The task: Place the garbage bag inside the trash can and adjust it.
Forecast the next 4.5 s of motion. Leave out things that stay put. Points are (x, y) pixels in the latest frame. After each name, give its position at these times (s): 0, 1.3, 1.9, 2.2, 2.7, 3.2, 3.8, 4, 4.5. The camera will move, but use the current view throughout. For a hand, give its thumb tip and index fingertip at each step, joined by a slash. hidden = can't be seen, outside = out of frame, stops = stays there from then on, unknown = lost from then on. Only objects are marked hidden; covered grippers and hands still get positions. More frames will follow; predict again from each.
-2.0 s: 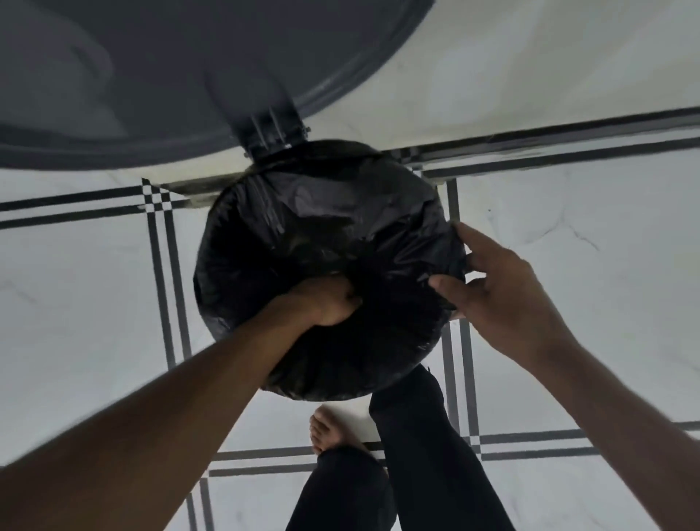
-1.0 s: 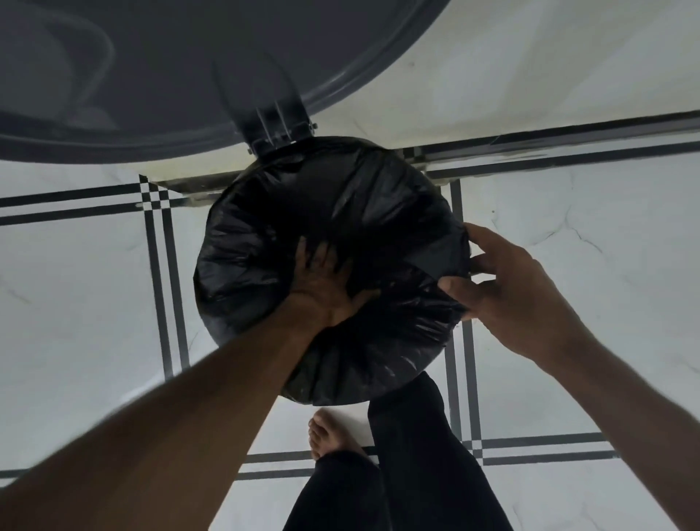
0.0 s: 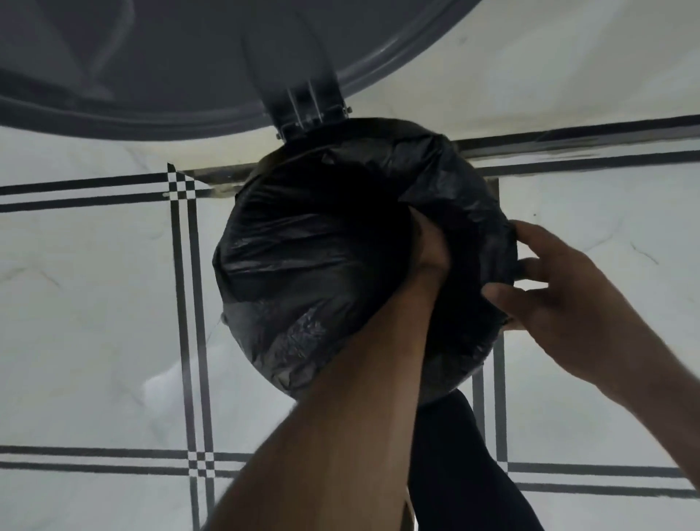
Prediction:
black garbage bag: (363, 263) (362, 270) (365, 268) (362, 269) (376, 266) stops
left hand: (409, 202)/(406, 209) (405, 211)/(385, 190) (271, 413)/(291, 411) (261, 371)/(300, 361) (261, 395)/(297, 380) (277, 390)/(313, 385) (261, 377)/(303, 368) (244, 366)/(264, 357) (217, 330)/(262, 331)
right hand: (485, 288)/(485, 231) (484, 289)/(486, 232) (505, 278)/(478, 292) (493, 287)/(474, 292) (572, 316)/(511, 329) (556, 321)/(479, 332) (577, 277)/(510, 295) (561, 256)/(550, 253) (549, 213)/(516, 245)

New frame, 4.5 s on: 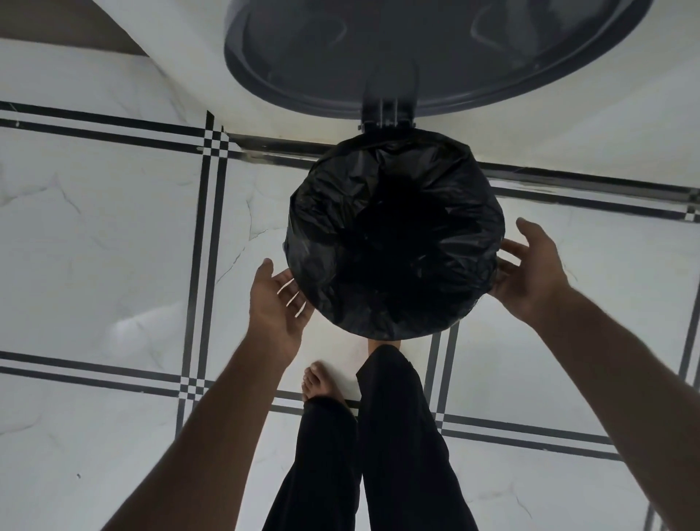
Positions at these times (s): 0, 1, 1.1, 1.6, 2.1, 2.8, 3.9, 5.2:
left hand: (275, 260)/(303, 268) (321, 145)/(334, 162) (329, 141)/(337, 156) (337, 122)/(339, 157) (325, 158)/(318, 185) (277, 200)/(289, 205) (275, 262)/(306, 266) (290, 294)/(324, 294)
right hand: (511, 222)/(487, 240) (433, 145)/(428, 150) (434, 137)/(433, 158) (437, 131)/(444, 157) (455, 160)/(445, 154) (495, 165)/(486, 174) (507, 258)/(477, 271) (503, 292)/(462, 297)

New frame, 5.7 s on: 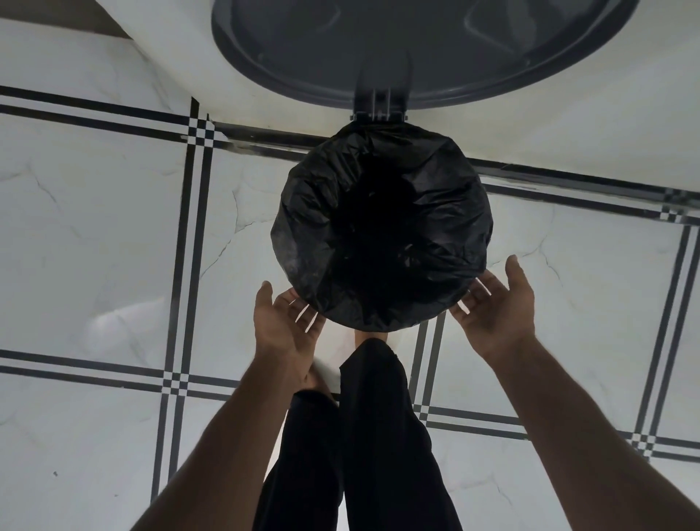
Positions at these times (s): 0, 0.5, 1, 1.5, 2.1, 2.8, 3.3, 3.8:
left hand: (271, 283)/(307, 284) (276, 280)/(300, 281) (266, 251)/(289, 252) (244, 254)/(287, 252) (270, 267)/(280, 256) (400, 247)/(395, 241) (373, 240)/(373, 197) (374, 243)/(359, 220)
right hand: (506, 257)/(469, 266) (484, 241)/(480, 234) (480, 261)/(475, 260) (500, 249)/(489, 258) (461, 272)/(456, 267) (459, 275)/(463, 272) (459, 276)/(462, 265) (458, 277)/(460, 266)

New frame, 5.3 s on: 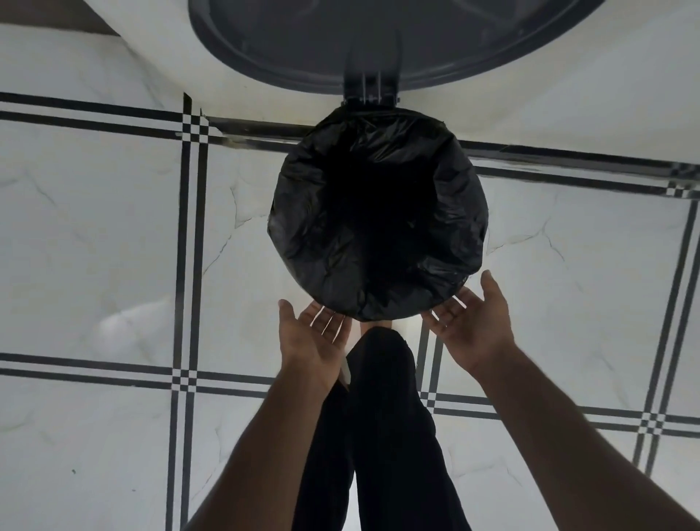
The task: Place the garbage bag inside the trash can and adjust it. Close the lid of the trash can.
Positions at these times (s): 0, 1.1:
black garbage bag: (378, 214) (394, 334)
gray trash can lid: (385, 36) (375, 194)
left hand: (287, 297)/(328, 298) (299, 285)/(301, 260)
right hand: (479, 270)/(442, 279) (485, 286)/(476, 270)

